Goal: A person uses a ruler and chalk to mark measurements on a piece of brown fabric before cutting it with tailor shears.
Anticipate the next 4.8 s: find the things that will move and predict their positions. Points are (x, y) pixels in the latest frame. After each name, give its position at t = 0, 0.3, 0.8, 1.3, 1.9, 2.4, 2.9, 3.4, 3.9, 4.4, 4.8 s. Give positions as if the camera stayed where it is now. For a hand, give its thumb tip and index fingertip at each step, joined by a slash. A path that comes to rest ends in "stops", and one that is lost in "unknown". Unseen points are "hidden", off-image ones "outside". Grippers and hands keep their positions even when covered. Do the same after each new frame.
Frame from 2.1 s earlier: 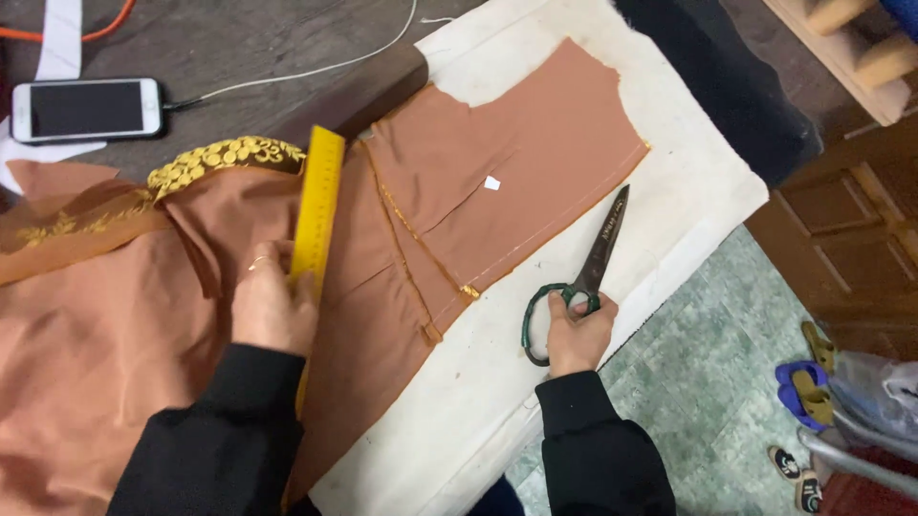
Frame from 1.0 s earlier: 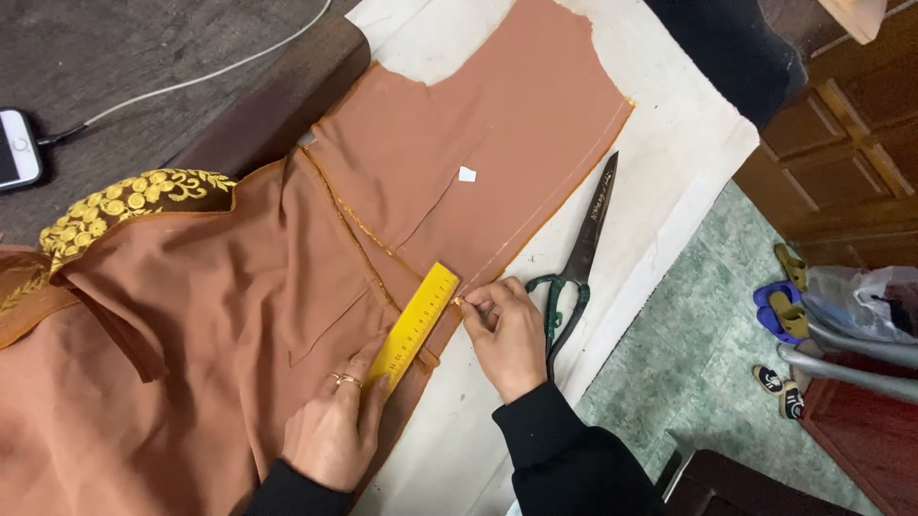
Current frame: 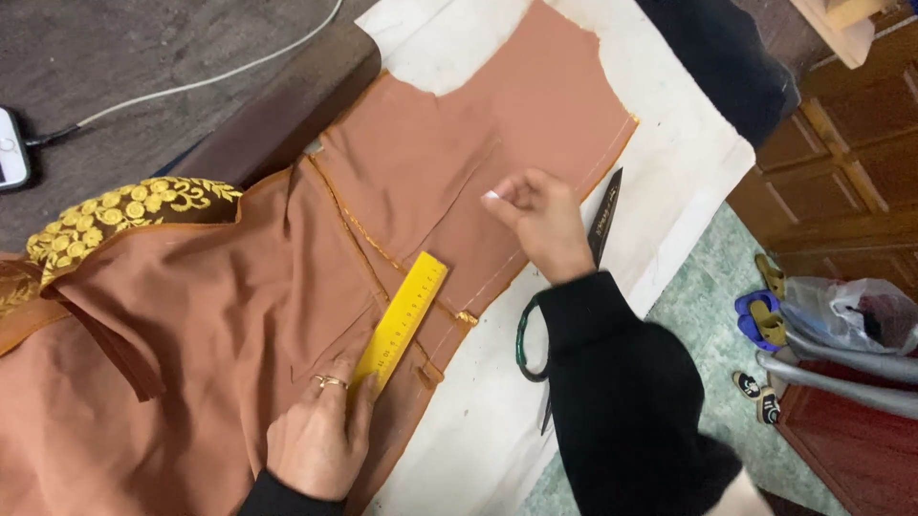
yellow ruler: (392, 337) (341, 311) (310, 284) (236, 400) stops
green-handled tailor shears: (597, 244) (597, 244) (608, 297) (726, 287) (632, 286) (621, 282) (616, 262) (622, 253) stops
small white tailor's chalk: (491, 196) (465, 346) stops
left hand: (373, 384)/(361, 336) (323, 370)/(304, 319) (306, 360)/(273, 306) (451, 428)/(443, 387) (504, 362)/(494, 334) stops
right hand: (486, 204)/(502, 205) (507, 330)/(520, 318) (568, 335)/(612, 299) (685, 309)/(685, 291) (652, 292)/(658, 287) (644, 286)/(646, 281) (632, 269)/(645, 252) (632, 267)/(640, 231) (629, 272)/(650, 232) (630, 273)/(644, 234) (634, 274)/(655, 227)

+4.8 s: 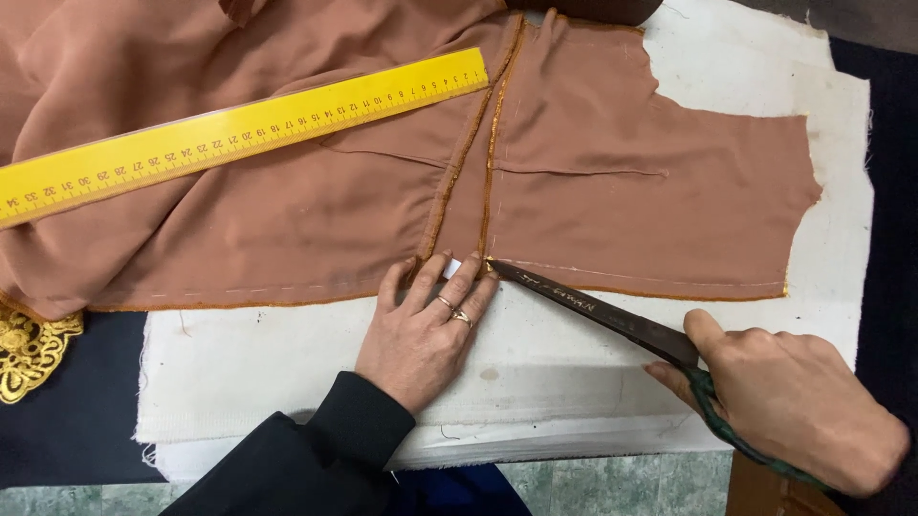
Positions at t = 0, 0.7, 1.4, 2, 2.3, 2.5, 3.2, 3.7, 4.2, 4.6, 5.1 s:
green-handled tailor shears: (667, 347) (663, 372) (642, 374) (624, 373) (625, 368) (626, 371) (624, 366) (628, 359) (629, 359) (630, 361) (650, 329)
left hand: (465, 308)/(493, 273) (470, 309)/(497, 276) (496, 261)/(469, 261) (479, 260)/(473, 257) (480, 258)/(475, 256) (480, 263)/(477, 263) (482, 260)/(479, 251) (480, 261)/(478, 254) (459, 245)/(461, 247) (468, 250)/(485, 233) (466, 204)/(475, 199)
right hand: (654, 378)/(719, 357) (648, 396)/(688, 401) (657, 387)/(641, 423) (646, 381)/(621, 402) (640, 377)/(649, 423) (639, 376)/(643, 423) (638, 366)/(648, 416) (629, 371)/(667, 409) (642, 364)/(662, 412) (643, 368)/(663, 415) (657, 351)/(624, 379)

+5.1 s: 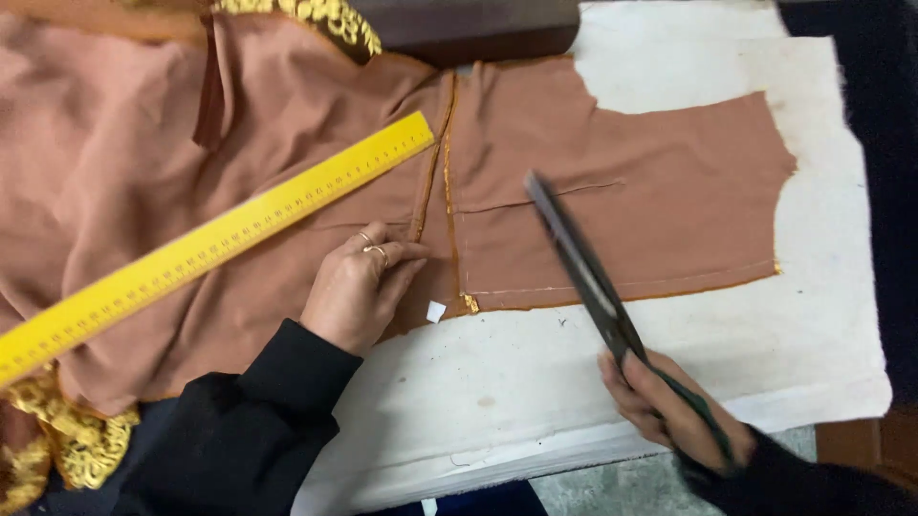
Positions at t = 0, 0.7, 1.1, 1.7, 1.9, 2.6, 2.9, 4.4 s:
green-handled tailor shears: (621, 337) (326, 377) (340, 359) (349, 347) (350, 338) (338, 303) (334, 282) (272, 257)
left hand: (419, 259)/(428, 252) (368, 244)/(401, 255) (451, 259)/(460, 265) (454, 262)/(461, 265) (455, 260)/(471, 261) (452, 257)/(469, 262) (452, 257)/(469, 267) (447, 250)/(465, 275)
right hand: (628, 358)/(606, 387) (316, 361)/(258, 384) unknown

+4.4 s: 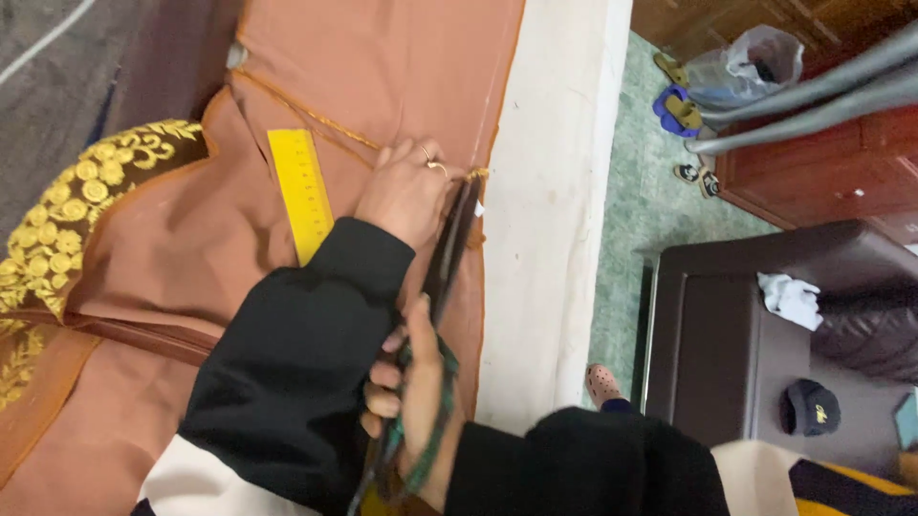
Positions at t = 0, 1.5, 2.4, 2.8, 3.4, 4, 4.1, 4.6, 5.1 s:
green-handled tailor shears: (427, 322) (573, 75) (572, 74) (582, 70) (576, 68) (563, 63) (561, 62) (553, 55) (544, 57)
left hand: (442, 180)/(468, 174) (445, 165)/(446, 153) (473, 182)/(482, 186) (484, 194)/(489, 188) (476, 182)/(480, 181) stops
right hand: (430, 296)/(397, 353) (595, 60)/(605, 93) (589, 60)/(610, 88) (598, 57)/(618, 84) (592, 57)/(613, 84) (579, 58)/(606, 46) (577, 58)/(606, 41) (573, 60)/(586, 32) (562, 63)/(572, 39)

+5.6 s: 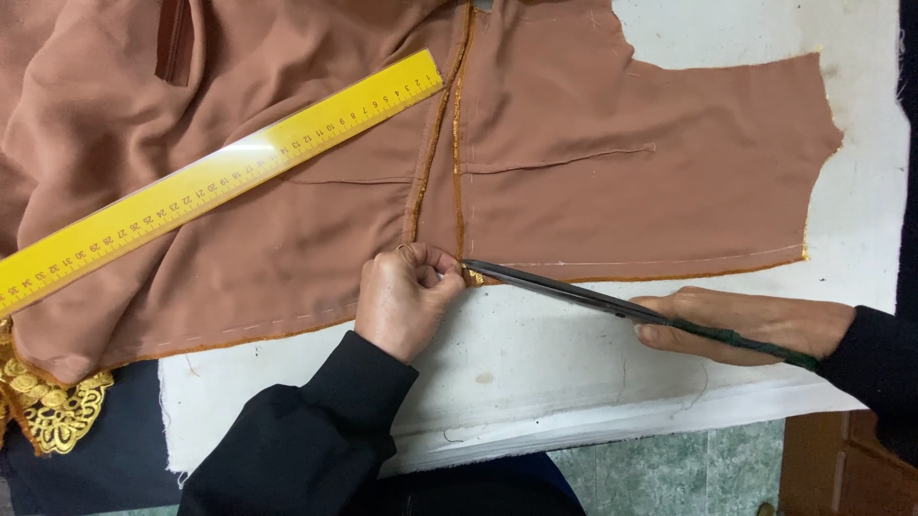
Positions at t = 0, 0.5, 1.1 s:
left hand: (450, 276)/(451, 281) (450, 277)/(453, 281) (435, 276)/(432, 284)

